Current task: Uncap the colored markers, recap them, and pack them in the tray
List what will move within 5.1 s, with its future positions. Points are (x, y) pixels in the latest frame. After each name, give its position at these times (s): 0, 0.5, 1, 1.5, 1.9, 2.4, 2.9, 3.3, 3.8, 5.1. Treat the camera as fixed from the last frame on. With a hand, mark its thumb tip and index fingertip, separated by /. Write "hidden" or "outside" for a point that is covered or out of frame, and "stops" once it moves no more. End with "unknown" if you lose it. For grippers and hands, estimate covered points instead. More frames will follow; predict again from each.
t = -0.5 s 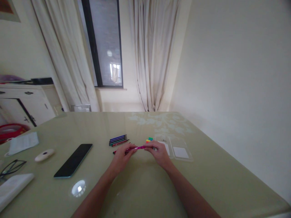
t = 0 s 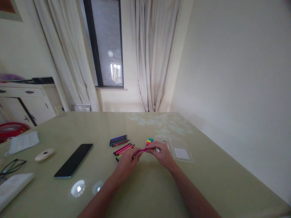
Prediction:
magenta marker: (140, 151) (141, 156) (142, 157) (144, 161) (141, 167) stops
red marker: (122, 148) (122, 148) (122, 148) (122, 148) (122, 147) (122, 144) (134, 147) (138, 149) (140, 152) (139, 166)
magenta cap: (145, 150) (145, 153) (145, 156) (148, 160) (150, 164) (150, 164) (150, 164) (150, 164) (150, 164) hidden
red cap: hidden (148, 145) (148, 145) (148, 145) (148, 146) (147, 145) (148, 143) (146, 147) (145, 151) (149, 162)
left hand: (142, 152)/(143, 154) (144, 157)/(145, 158) (145, 158)/(143, 160) (146, 160)/(146, 162) (132, 150)/(133, 152) (119, 146)/(120, 147) (131, 147)/(134, 147) (135, 149)/(138, 149) (138, 152)/(140, 153) (124, 149)/(124, 152)
right hand: (146, 151)/(145, 149) (145, 156)/(145, 154) (145, 157)/(145, 156) (150, 142)/(149, 145) (147, 147)/(147, 148) (145, 146)/(145, 146) (147, 144)/(146, 144) (145, 146)/(144, 147) (145, 149)/(144, 150) (150, 144)/(150, 146)

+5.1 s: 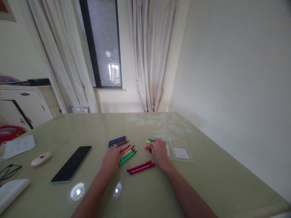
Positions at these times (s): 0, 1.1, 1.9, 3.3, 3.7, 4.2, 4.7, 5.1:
orange marker: (126, 151) (132, 147) (137, 150) (137, 164) stops
pink marker: (124, 149) hidden hidden (132, 149) (136, 150) (136, 150) (135, 159) (135, 159)
orange cap: hidden (145, 144) (143, 149) (147, 160) (147, 160) (147, 160) (147, 160) hidden
pink cap: (147, 148) (147, 148) hidden (145, 146) (143, 147) (143, 149) (142, 154) (142, 154)
left hand: (123, 151)/(124, 153) (129, 147)/(131, 148) (135, 148)/(136, 153) (128, 150)/(129, 149) (132, 151)/(134, 151) (133, 150)/(135, 150) (130, 153)/(130, 155) (123, 152)/(123, 154)
right hand: (150, 145)/(149, 147) (147, 143)/(144, 144) (145, 146)/(143, 147) (144, 146)/(144, 146) (144, 147)/(143, 147) (145, 146)/(143, 146) (152, 151)/(152, 151) (151, 152)/(150, 152)

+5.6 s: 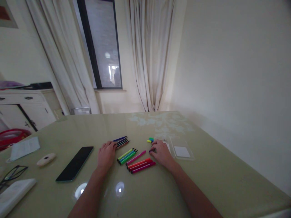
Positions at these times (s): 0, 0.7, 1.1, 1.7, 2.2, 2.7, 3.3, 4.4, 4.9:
navy marker: (120, 140) (122, 145) (122, 147) (122, 146) (122, 147) (133, 145) (139, 147) (140, 159) (140, 159)
black marker: (121, 142) (123, 146) (124, 148) stops
dark green marker: (121, 143) (124, 148) (125, 150) stops
brown marker: (123, 145) (124, 149) (126, 151) stops
navy cap: (151, 150) (151, 151) (151, 151) (150, 148) (149, 142) (149, 141) (147, 144) (149, 155) (149, 155)
left hand: (115, 145)/(116, 144) (116, 146)/(118, 145) (111, 142)/(114, 139) (115, 145)/(116, 145) (115, 148)/(116, 149) (127, 144)/(128, 144) (134, 148)/(135, 146) (121, 146)/(122, 146) (120, 149)/(120, 150)
right hand: (151, 152)/(150, 151) (151, 152)/(149, 152) (151, 152)/(149, 152) (149, 150)/(149, 149) (149, 145)/(147, 142) (149, 144)/(149, 141) (147, 146)/(147, 143) (154, 147)/(153, 147) (152, 148)/(152, 149)

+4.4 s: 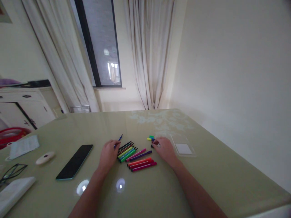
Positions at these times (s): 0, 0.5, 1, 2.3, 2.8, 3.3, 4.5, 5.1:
black marker: (125, 146) (124, 146) (134, 145) (142, 156) stops
royal blue marker: (119, 141) (119, 141) (119, 141) (119, 141) (119, 141) (125, 137) (139, 146) (146, 144)
black cap: hidden (152, 146) (149, 141) (148, 152) (150, 152) (150, 152) hidden hidden
royal blue cap: hidden hidden hidden (153, 140) (153, 140) (154, 140) (145, 143) (152, 141)
left hand: (121, 144)/(122, 144) (120, 147)/(121, 148) (131, 146)/(134, 146) (142, 155)/(142, 156) (114, 144)/(115, 144) (121, 141)/(120, 140) (136, 147)/(137, 145) (128, 150)/(127, 145)
right hand: (154, 144)/(154, 144) (152, 146)/(152, 147) (149, 143)/(147, 142) (155, 137)/(153, 138) (156, 138)/(155, 139) (154, 141)/(153, 140) (147, 142)/(144, 143) (152, 141)/(150, 140)

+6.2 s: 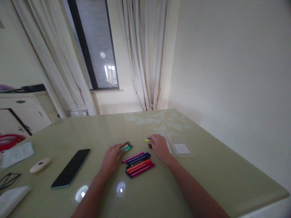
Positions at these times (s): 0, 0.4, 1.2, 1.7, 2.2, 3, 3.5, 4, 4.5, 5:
green marker: (127, 150) (125, 151) (132, 149) (134, 150) (134, 155) stops
dark green marker: (124, 145) (120, 145) (120, 145) (120, 145) (120, 145) (121, 145) (120, 143) (132, 146) (136, 148) (133, 151)
green cap: hidden hidden (144, 146) (139, 150) (140, 152) (140, 151) (140, 151) hidden hidden hidden
dark green cap: hidden hidden hidden hidden (151, 147) (149, 144) (147, 143) (147, 143) (143, 146) (140, 148)
left hand: (124, 150)/(125, 146) (124, 152)/(125, 151) (131, 150)/(131, 149) (134, 151)/(135, 151) (133, 154)/(134, 155) (117, 147)/(117, 146) (117, 145)/(119, 145) (127, 146)/(129, 145) (132, 150)/(134, 149) (131, 152)/(132, 152)
right hand: (149, 140)/(148, 141) (151, 137)/(150, 138) (145, 146)/(143, 145) (141, 149)/(140, 149) (153, 143)/(153, 144) (149, 145)/(149, 145) (147, 144)/(145, 144) (146, 144)/(145, 144) (145, 145)/(143, 146) (153, 137)/(151, 138)

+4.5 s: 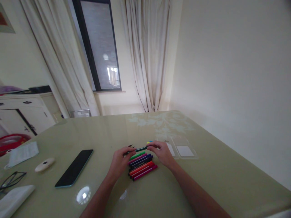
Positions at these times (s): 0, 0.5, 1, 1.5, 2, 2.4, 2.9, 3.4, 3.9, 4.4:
dark green marker: (139, 150) (136, 152) (134, 154) stops
brown marker: hidden hidden (125, 148) (130, 148) (137, 150) (139, 151) (136, 158) stops
yellow marker: (124, 150) (124, 150) (124, 150) (124, 150) (124, 150) (124, 150) (124, 151) (122, 150) (136, 150) (137, 151)
brown cap: hidden (153, 146) (152, 147) (150, 144) (144, 148) (145, 149) (144, 154) hidden hidden hidden
yellow cap: (149, 143) (149, 143) (149, 143) (149, 143) (149, 143) (149, 143) (149, 143) (150, 147) (145, 147) (143, 149)
left hand: (135, 152)/(136, 150) (133, 153)/(134, 153) (119, 150)/(121, 150) (126, 149)/(128, 148) (134, 152)/(136, 151) (136, 153)/(138, 152) (122, 151)/(124, 152) (119, 150)/(120, 150) (133, 150)/(135, 150) (135, 151)/(137, 151)
right hand: (148, 147)/(146, 147) (156, 139)/(153, 139) (152, 148)/(152, 148) (149, 144)/(148, 145) (147, 147)/(144, 148) (148, 144)/(146, 146) (151, 148)/(149, 145) (150, 147)/(150, 147) (146, 146)/(145, 147) (146, 147)/(144, 148)

